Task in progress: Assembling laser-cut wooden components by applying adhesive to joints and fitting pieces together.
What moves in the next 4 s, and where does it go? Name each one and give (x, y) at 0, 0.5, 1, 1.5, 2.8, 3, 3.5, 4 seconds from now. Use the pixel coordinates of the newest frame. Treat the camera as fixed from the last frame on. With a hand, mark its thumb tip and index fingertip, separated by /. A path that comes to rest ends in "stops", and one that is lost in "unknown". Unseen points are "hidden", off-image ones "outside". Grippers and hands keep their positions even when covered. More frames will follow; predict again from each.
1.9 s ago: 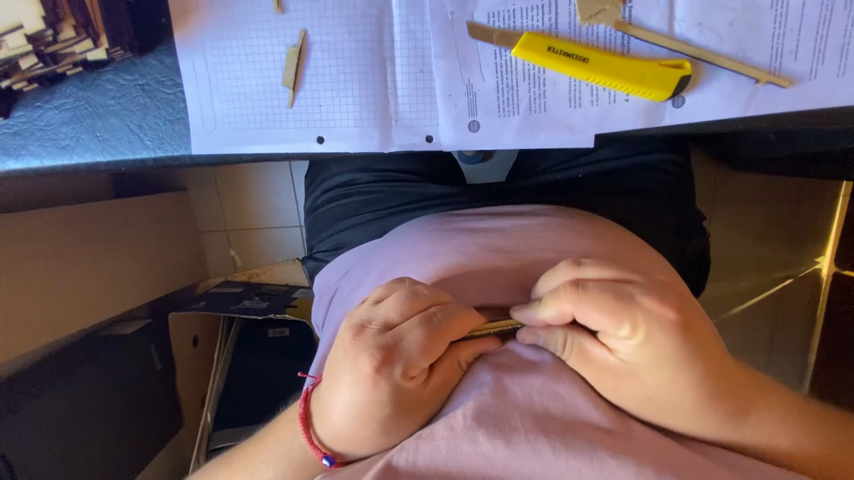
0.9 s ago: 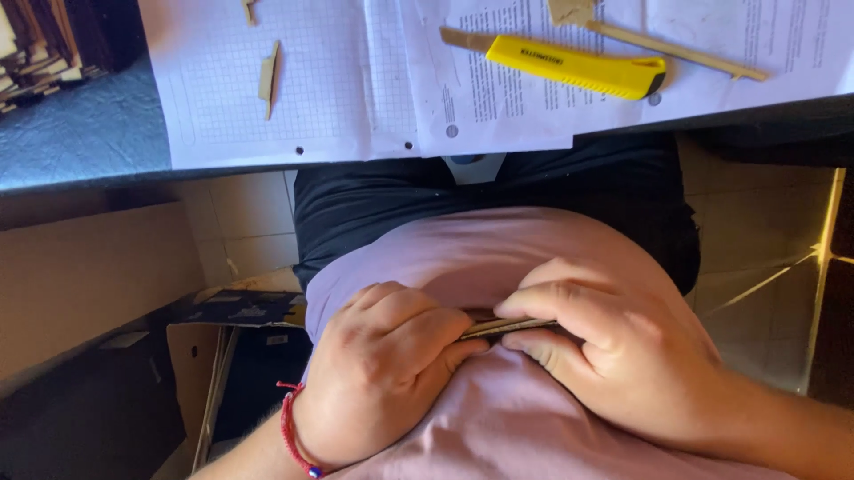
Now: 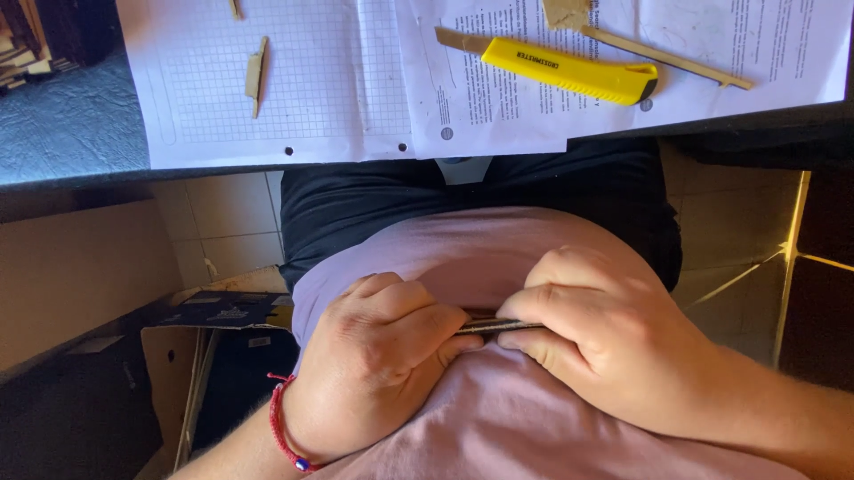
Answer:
slotted rectangular wooden panel: (488, 325) (479, 321) (469, 318) (481, 322) (423, 157) (393, 114) (357, 114) (407, 109)
thin wooden offcut strip: hidden hidden hidden hidden outside (657, 23) outside outside
left hand: (481, 334)/(459, 336) (482, 328)/(473, 328) (483, 329)/(460, 326) (490, 328)/(437, 345) (415, 202)/(401, 236) (366, 172)/(375, 194) (340, 167)/(351, 190) (409, 176)/(416, 192)
right hand: (500, 332)/(501, 322) (497, 326)/(505, 316) (503, 320)/(508, 307) (518, 316)/(516, 313) outside outside (416, 93)/(440, 46) outside

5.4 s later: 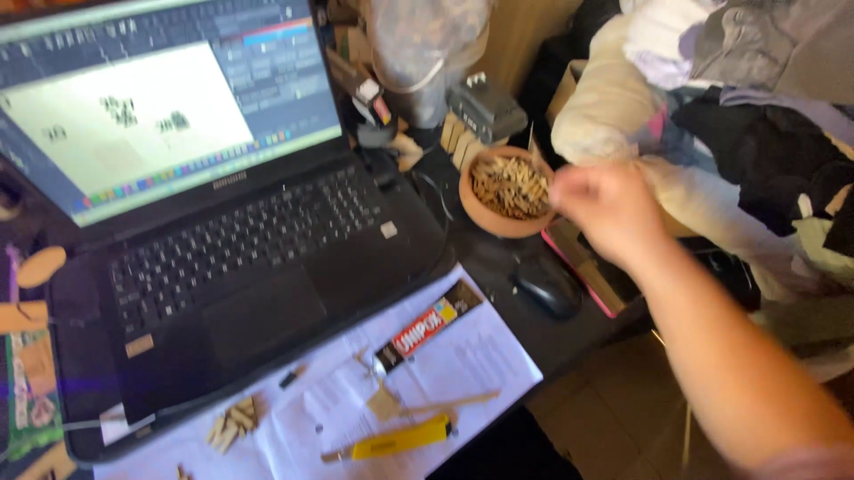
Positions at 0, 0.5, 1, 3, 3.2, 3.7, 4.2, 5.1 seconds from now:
yellow utility knife: (394, 441) (394, 441) (394, 441) (394, 441) (394, 441) (389, 422) (369, 462) outside
right hand: (556, 188)/(553, 185) outside (467, 243)/(466, 234) (484, 91)/(479, 94) (474, 338)/(456, 309) (393, 455)/(370, 440) outside outside

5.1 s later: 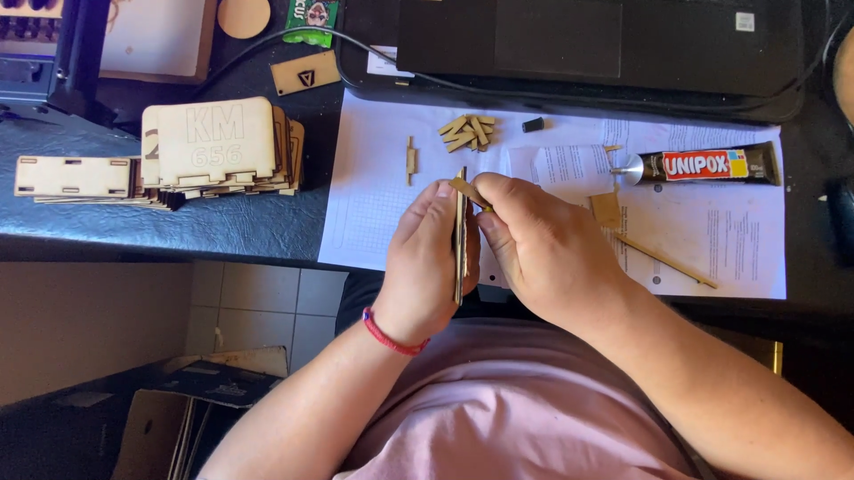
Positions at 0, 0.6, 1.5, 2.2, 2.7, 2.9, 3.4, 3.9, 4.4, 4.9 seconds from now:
slotted rectangular wooden panel: (459, 240) (464, 220) (460, 216) (460, 214) (475, 216) (511, 245) (457, 269) (460, 272) (467, 275) (469, 277)
yellow utility knife: (486, 205) (483, 217) (477, 256) (480, 235) (544, 250) (590, 232) (542, 262) (503, 306) (496, 277) (495, 274)
left hand: (449, 187)/(466, 217) (451, 174)/(464, 210) (445, 172)/(457, 207) (446, 170)/(462, 208) (449, 216)/(467, 214) (473, 249)/(498, 258) (441, 284)/(450, 306) (464, 305)/(475, 307) (469, 306)/(474, 317) (470, 306)/(474, 317)
right hand: (486, 217)/(480, 191) (489, 236)/(485, 211) (488, 273)/(485, 248) (482, 249)/(482, 233) (506, 251)/(507, 217) (547, 223)/(535, 216) (547, 275)/(517, 238) (522, 311)/(499, 287) (526, 286)/(504, 267) (527, 290)/(503, 270)

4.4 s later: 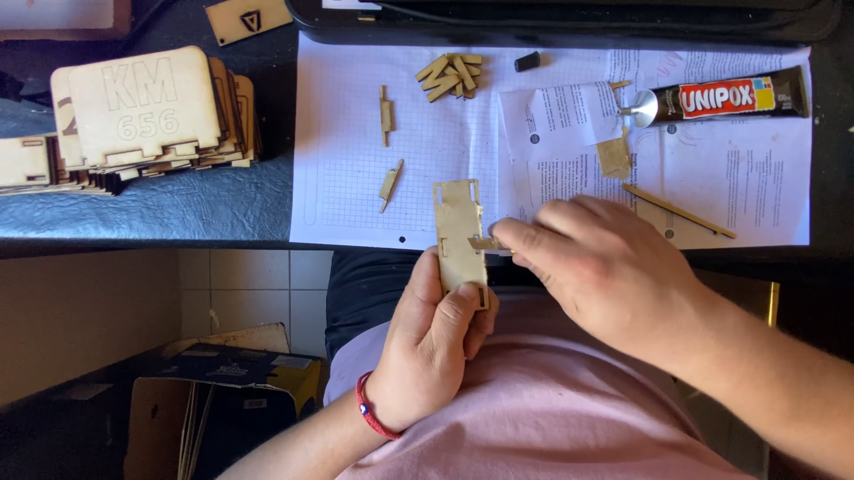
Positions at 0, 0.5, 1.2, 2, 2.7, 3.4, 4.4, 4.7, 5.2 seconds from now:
slotted rectangular wooden panel: (460, 245) (462, 247) (450, 255) (327, 235) (507, 276) (468, 170) (479, 213) (439, 195) (455, 194)
yellow utility knife: (494, 245) (493, 242) (520, 208) (632, 196) (632, 196) (632, 196) (632, 196) (581, 176) (599, 196)
left hand: (465, 280)/(471, 292) (465, 280)/(471, 292) (450, 291)/(449, 308) (322, 269)/(362, 279) (492, 301)/(470, 329) (591, 301)/(581, 189) (467, 209)/(462, 188) (418, 198)/(406, 144) (457, 224)/(435, 171)
right hand: (528, 252)/(502, 233) (529, 256)/(501, 236) (529, 223)/(508, 191) (503, 220)/(481, 173) (521, 241)/(495, 202) (550, 162)/(556, 171) (501, 242)/(503, 176) (597, 201)/(591, 174) (609, 203)/(593, 189)

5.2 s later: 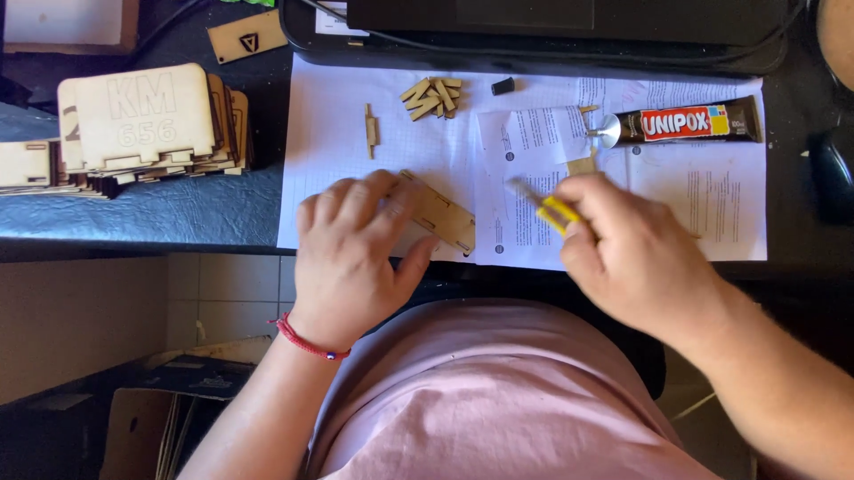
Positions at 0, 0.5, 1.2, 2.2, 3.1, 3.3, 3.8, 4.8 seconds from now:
slotted rectangular wooden panel: (431, 211) (418, 210) (411, 207) (414, 207) stops
yellow utility knife: (562, 216) (455, 205) (441, 201) hidden hidden hidden (455, 204) (452, 202)
left hand: (432, 239)/(412, 189) (420, 221)/(407, 177) stops
right hand: (574, 223)/(559, 210) (482, 222)/(491, 223) (481, 220)/(485, 226) (499, 223)/(483, 222) (495, 222)/(492, 229) (505, 224)/(490, 222) (499, 219)/(494, 233) (498, 220)/(494, 230)

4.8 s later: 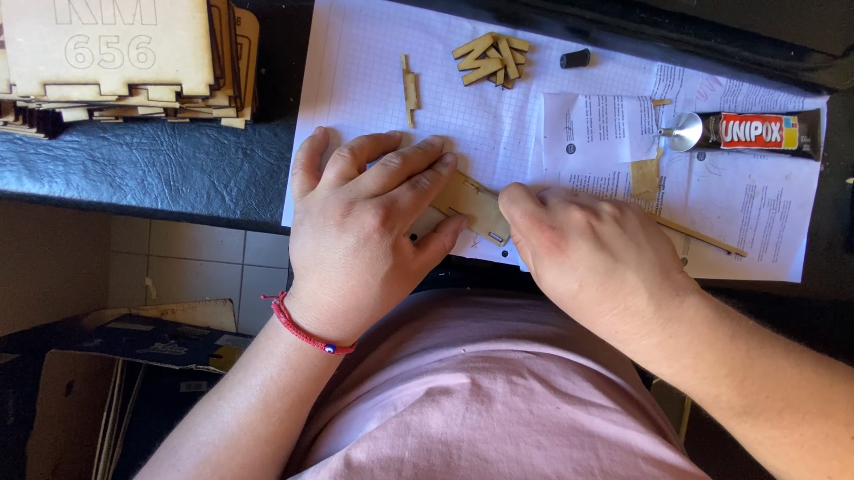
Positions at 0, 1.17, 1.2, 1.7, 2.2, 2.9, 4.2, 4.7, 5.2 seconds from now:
yellow utility knife: (495, 193) hidden hidden hidden hidden hidden (638, 268) (700, 245) (689, 265)
left hand: (466, 213)/(452, 160) (468, 217)/(452, 162) (468, 217)/(452, 163) (463, 217)/(452, 163) (463, 219)/(450, 163) (462, 218)/(447, 161) (451, 210)/(456, 146) (450, 210)/(462, 156) (444, 205)/(454, 171)
right hand: (540, 219)/(537, 231) (554, 223)/(529, 223) (553, 220)/(530, 223) (531, 214)/(529, 218) (528, 214)/(527, 224) (547, 225)/(536, 230) (644, 302)/(619, 228) (715, 264)/(684, 268) (697, 288)/(659, 232)

